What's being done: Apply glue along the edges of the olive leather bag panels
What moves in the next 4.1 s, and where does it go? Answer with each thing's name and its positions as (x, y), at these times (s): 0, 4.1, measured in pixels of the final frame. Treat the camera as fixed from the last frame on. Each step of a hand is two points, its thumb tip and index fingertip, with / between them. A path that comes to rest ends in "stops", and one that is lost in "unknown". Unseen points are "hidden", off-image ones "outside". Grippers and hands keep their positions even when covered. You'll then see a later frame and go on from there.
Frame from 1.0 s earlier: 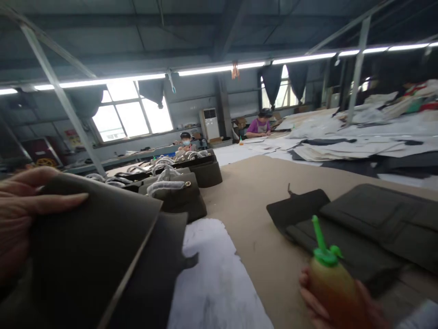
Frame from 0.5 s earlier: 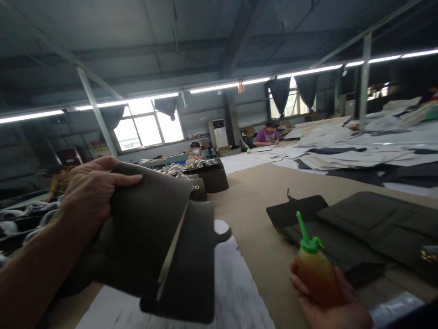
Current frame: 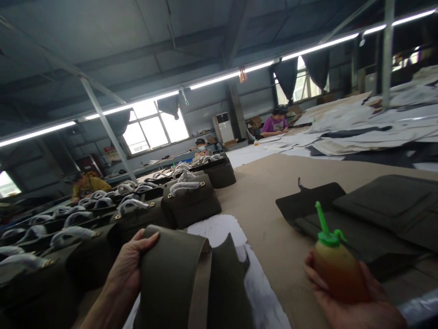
olive leather bag panel: (188, 283) (205, 270)
left hand: (157, 242)/(151, 233) (196, 254)/(199, 258)
right hand: (355, 265)/(331, 250) (347, 259)/(324, 249)

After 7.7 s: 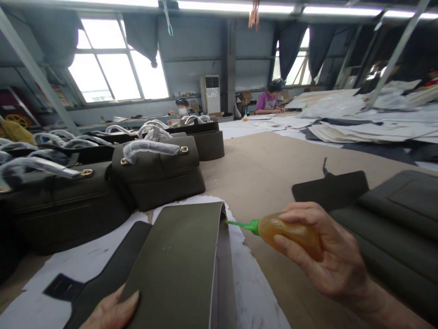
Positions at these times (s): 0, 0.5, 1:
glue bottle with green nozzle: (287, 234) (279, 231) (285, 241)

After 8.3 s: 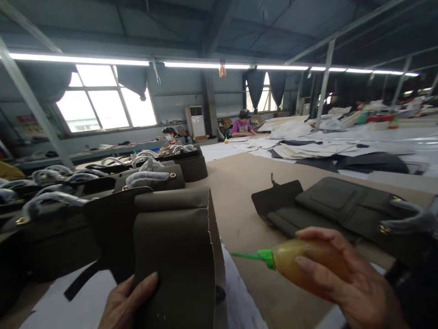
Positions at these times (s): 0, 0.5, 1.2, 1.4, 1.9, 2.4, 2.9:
olive leather bag panel: (168, 251) (170, 252) (170, 258) stops
glue bottle with green nozzle: (307, 263) (276, 256) (277, 269) (282, 279) (282, 278) (285, 291) (289, 289)
right hand: (298, 251)/(301, 238) (268, 251)/(273, 238) (268, 264)/(272, 250) (275, 273)/(277, 259) (272, 268)/(276, 256) (277, 274)/(281, 264) (280, 276)/(285, 263)

